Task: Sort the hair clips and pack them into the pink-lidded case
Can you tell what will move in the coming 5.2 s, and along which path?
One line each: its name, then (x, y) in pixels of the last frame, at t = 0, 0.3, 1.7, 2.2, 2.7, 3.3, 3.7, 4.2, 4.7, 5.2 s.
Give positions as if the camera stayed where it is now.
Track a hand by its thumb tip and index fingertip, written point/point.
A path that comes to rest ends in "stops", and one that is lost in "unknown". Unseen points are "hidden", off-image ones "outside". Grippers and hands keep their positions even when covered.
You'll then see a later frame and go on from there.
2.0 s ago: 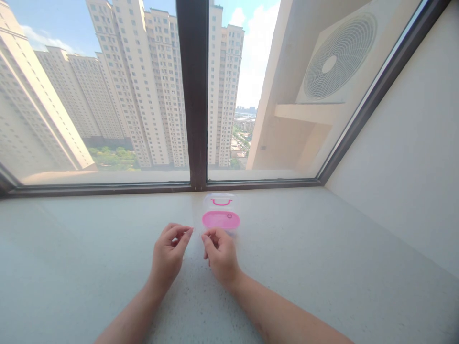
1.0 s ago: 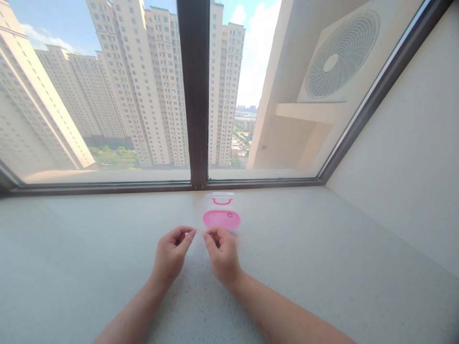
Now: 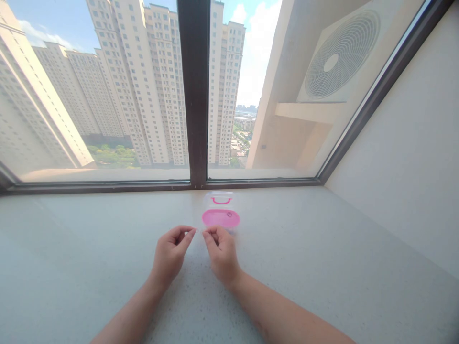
left hand: (195, 232)/(194, 235) (195, 231)/(194, 235) (195, 231)/(194, 235) (196, 232)/(195, 235) (196, 233)/(195, 236) (198, 235)/(198, 238) (201, 238)/(200, 240) (201, 239)/(201, 241) (199, 238)/(198, 240) (199, 236)/(198, 238)
right hand: (206, 233)/(204, 238) (206, 232)/(204, 237) (206, 232)/(205, 237) (207, 232)/(205, 236) (206, 233)/(204, 238) (205, 233)/(203, 237) (205, 233)/(203, 237) (205, 234)/(201, 237) (204, 236)/(200, 236) (204, 236)/(197, 232)

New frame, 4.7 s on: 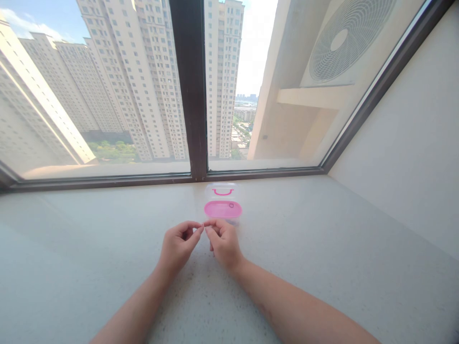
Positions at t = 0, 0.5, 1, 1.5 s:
right hand: (207, 228)/(203, 228) (207, 227)/(200, 224) (202, 236)/(197, 220) (203, 237)/(196, 223)

